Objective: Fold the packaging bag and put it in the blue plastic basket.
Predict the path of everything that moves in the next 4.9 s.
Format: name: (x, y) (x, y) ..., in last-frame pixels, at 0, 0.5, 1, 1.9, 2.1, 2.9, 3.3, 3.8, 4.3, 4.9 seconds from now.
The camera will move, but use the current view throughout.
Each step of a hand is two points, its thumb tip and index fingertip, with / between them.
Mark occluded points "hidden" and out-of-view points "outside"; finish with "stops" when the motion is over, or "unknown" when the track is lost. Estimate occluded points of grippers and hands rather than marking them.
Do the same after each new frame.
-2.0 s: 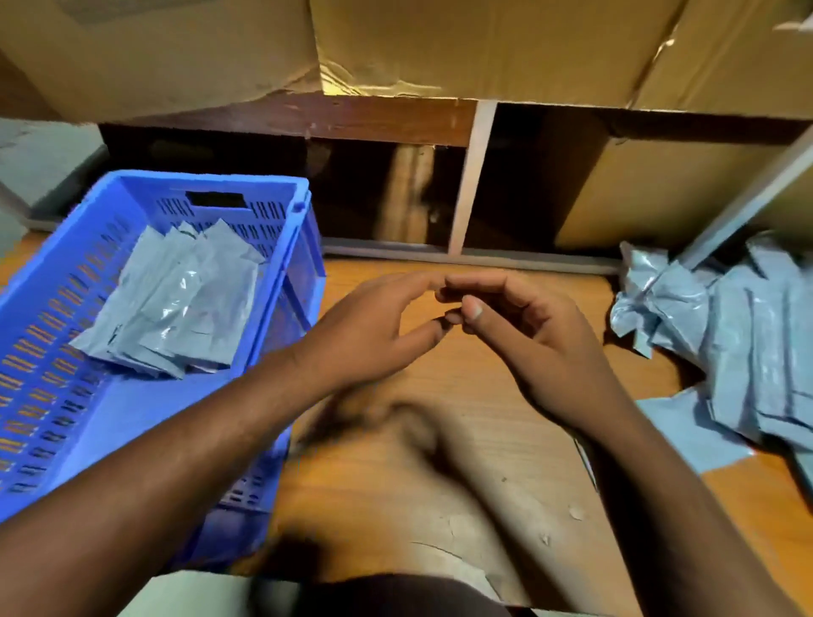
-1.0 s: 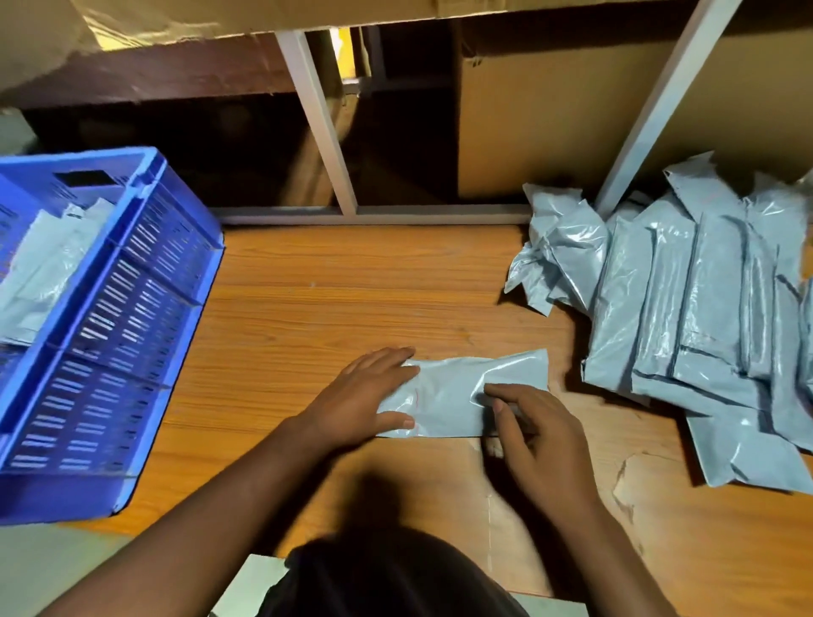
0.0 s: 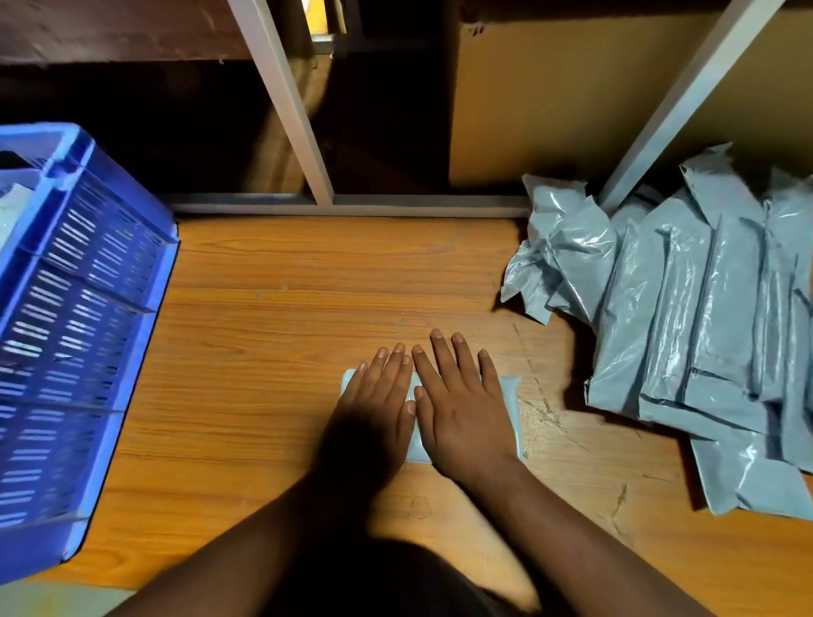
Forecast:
grey plastic packaging bag: (429, 416) (424, 432) (424, 436) (429, 429) (431, 432) (416, 418) (412, 404) (413, 385) (402, 388) (401, 406)
left hand: (405, 401)/(402, 358) (402, 407)/(383, 362) (388, 416)/(361, 364) (407, 411)/(396, 368) (410, 411)/(388, 364) (354, 351)/(356, 353) (342, 429)/(351, 410) (397, 364)/(393, 337) (398, 376)/(357, 326) (361, 354)/(358, 322)
right hand: (425, 391)/(423, 350) (435, 395)/(440, 353) (456, 409)/(474, 360) (428, 403)/(439, 358) (448, 404)/(474, 356) (500, 356)/(496, 349) (459, 424)/(467, 417) (416, 361)/(419, 323) (432, 369)/(458, 320) (451, 377)/(473, 335)

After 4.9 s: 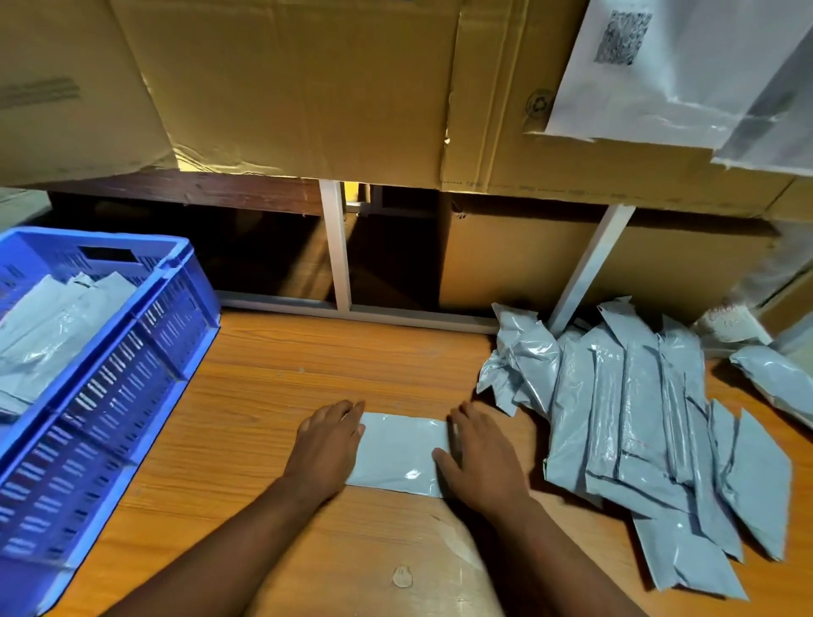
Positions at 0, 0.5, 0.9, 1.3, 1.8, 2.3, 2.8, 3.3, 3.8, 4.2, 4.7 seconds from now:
grey plastic packaging bag: (399, 453) (377, 479) (224, 357) outside (41, 326) (84, 307) (105, 330) (92, 324) (82, 323) (101, 328) (76, 335)
stack of flattened grey bags: (57, 333) (57, 333) (57, 333) (57, 333) (57, 333) (64, 343) (72, 344) (66, 342) (56, 339) (55, 340) (37, 338)
left hand: (362, 424)/(361, 400) (352, 463)/(346, 447) (178, 364)/(187, 359) outside (28, 343)/(40, 334) (0, 325)/outside (36, 361)/outside (17, 358)/(9, 328) outside/(10, 330) (8, 342)/(17, 333) (31, 350)/(6, 315)
right hand: (436, 447)/(454, 416) (411, 459)/(418, 448) (290, 356)/(277, 344) (41, 296)/(62, 281) outside/(62, 314) (89, 311)/(122, 270) (79, 313)/(133, 320) (50, 311)/(106, 314) (49, 319)/(98, 304) (70, 305)/(117, 307) (56, 302)/(94, 306)

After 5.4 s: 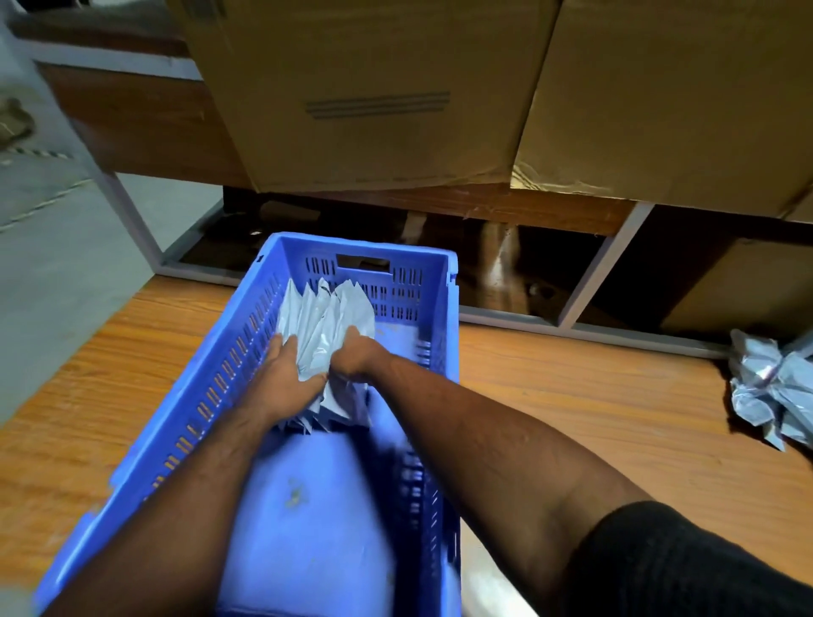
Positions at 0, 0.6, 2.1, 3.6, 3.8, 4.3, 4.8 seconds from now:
grey plastic packaging bag: (352, 333) (364, 311) hidden hidden hidden hidden hidden
grey plastic packaging bag: hidden hidden outside (649, 499) (675, 506) (647, 500) (645, 500)
left hand: (321, 377)/(289, 337) (440, 331)/(447, 308) outside (605, 538)/(629, 483) (659, 506)/(645, 472) (637, 483)/(616, 450) (628, 478)/(608, 445)
right hand: (340, 363)/(351, 339) (481, 340)/(461, 334) outside (722, 544)/(667, 487) (717, 510)/(685, 468) (650, 484)/(636, 455) (640, 482)/(629, 447)

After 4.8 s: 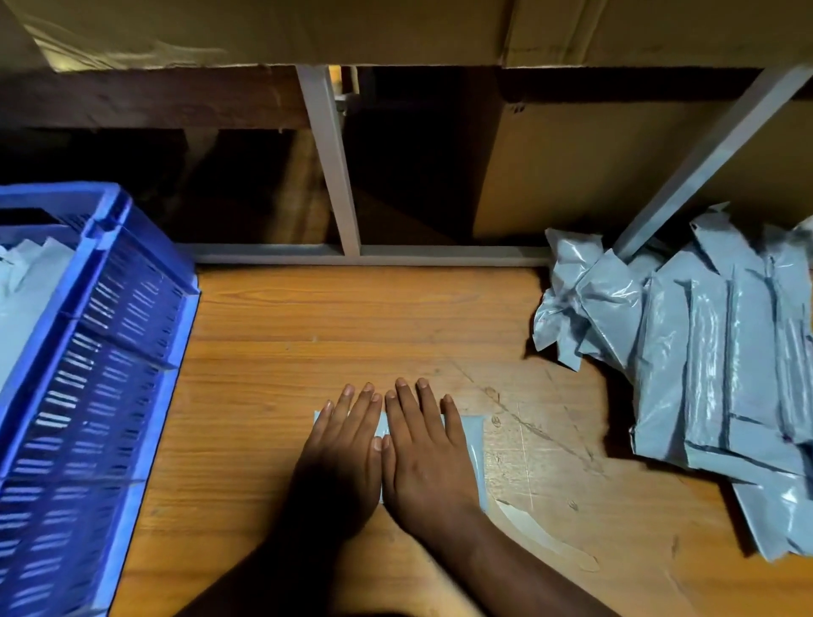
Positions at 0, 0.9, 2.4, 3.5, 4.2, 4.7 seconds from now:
grey plastic packaging bag: (394, 458) (398, 456) (392, 457) (403, 425) (400, 410) (405, 421)
left hand: (373, 439)/(372, 398) (374, 435)/(363, 395) (362, 448)/(342, 400) (363, 472)/(376, 436) (383, 406)/(378, 370) (386, 409)/(364, 366)
right hand: (389, 439)/(396, 396) (420, 437)/(441, 390) (422, 442)/(441, 393) (469, 464)/(441, 439) (398, 401)/(394, 363) (431, 395)/(438, 355)

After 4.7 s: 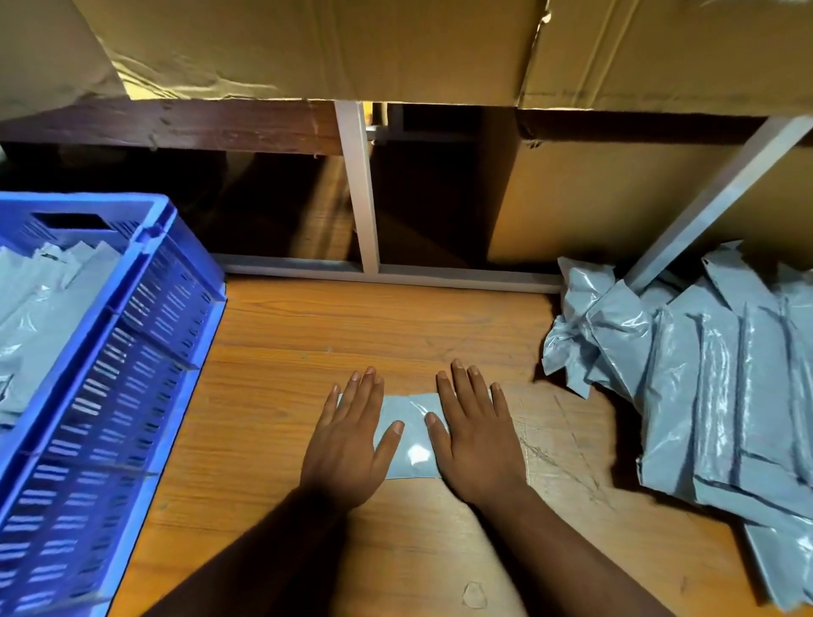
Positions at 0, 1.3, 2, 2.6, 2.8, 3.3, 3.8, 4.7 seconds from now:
grey plastic packaging bag: (412, 435) (412, 438) (413, 437) (408, 437) (409, 440) (356, 397) outside (90, 315)
left hand: (393, 422)/(375, 379) (391, 437)/(364, 392) (380, 435)/(349, 384) (389, 442)/(376, 397) (392, 443)/(372, 394) (344, 401)/(336, 387) outside outside
right hand: (438, 411)/(447, 373) (438, 436)/(461, 388) (445, 441)/(471, 393) (411, 450)/(429, 401) (419, 451)/(452, 400) (375, 401)/(363, 367) outside (45, 300)/(84, 325)

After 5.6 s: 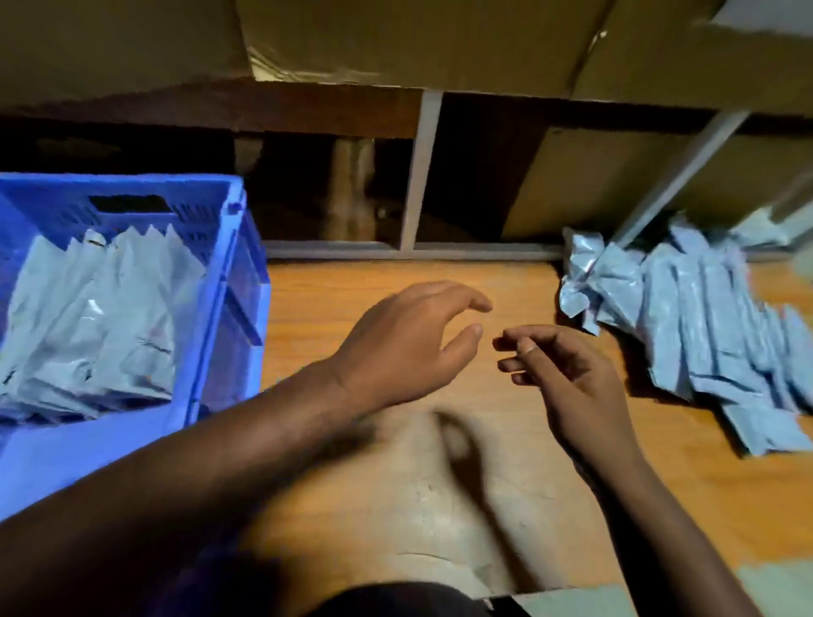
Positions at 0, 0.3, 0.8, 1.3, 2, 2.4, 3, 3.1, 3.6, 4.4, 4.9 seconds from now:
grey plastic packaging bag: (798, 356) (798, 356) outside outside (518, 405) (480, 414) (468, 412) (468, 412) (469, 413) (460, 411) (466, 414)
left hand: (475, 324)/(485, 304) (651, 360)/(654, 341) (777, 385)/(787, 371) (770, 375)/(780, 362) (507, 399)/(498, 384) (477, 402)/(460, 376) (461, 397)/(450, 368) (462, 396)/(451, 368) (471, 399)/(453, 372) (452, 405)/(442, 371) (444, 410)/(426, 374)
right hand: (523, 345)/(506, 339) (672, 383)/(669, 377) outside outside (540, 423)/(538, 418) (498, 394)/(485, 378) (475, 392)/(472, 362) (475, 392)/(470, 362) (482, 388)/(473, 360) (470, 405)/(466, 370) (494, 405)/(498, 367)

